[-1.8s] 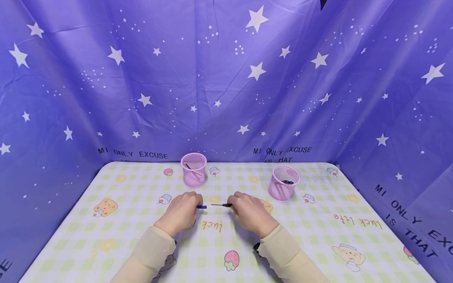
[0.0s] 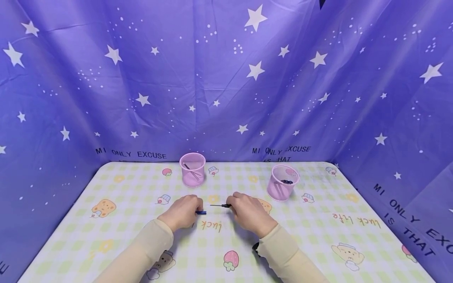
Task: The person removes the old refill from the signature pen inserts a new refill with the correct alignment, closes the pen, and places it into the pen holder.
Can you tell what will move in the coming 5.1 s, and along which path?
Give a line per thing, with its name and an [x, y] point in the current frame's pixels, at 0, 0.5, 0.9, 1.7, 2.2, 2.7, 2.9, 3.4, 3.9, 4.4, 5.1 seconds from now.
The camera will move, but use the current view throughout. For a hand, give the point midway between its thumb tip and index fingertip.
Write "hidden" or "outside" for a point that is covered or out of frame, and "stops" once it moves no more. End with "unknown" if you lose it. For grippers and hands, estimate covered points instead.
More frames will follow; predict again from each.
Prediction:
blue pen barrel: [200, 212] [200, 213] [201, 213] [179, 214] stops
left hand: [201, 215] [201, 215] [201, 216] [209, 205] [214, 206] [217, 209] stops

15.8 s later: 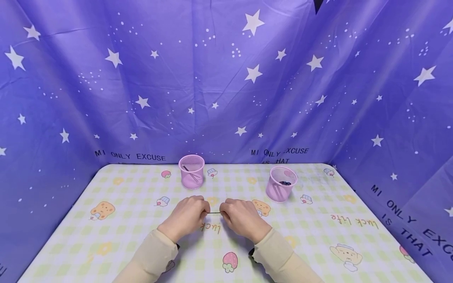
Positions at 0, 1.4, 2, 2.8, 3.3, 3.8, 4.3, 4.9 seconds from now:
thin pen refill: [214, 212] [205, 208] [204, 206] [208, 205] [209, 207] stops
left hand: [211, 215] [202, 211] [203, 208] [207, 206] stops

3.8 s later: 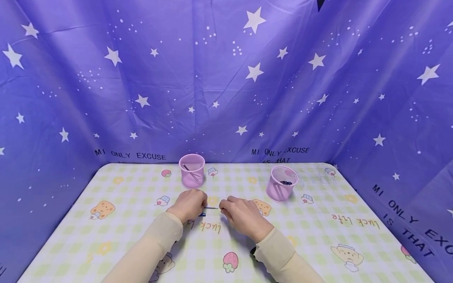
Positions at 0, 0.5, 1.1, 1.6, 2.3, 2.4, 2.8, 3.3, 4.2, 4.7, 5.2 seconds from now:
left hand: [208, 208] [208, 208] [208, 208] [208, 208] [205, 206] [204, 205] [199, 198] [194, 184] [197, 177] [202, 178] [201, 177]

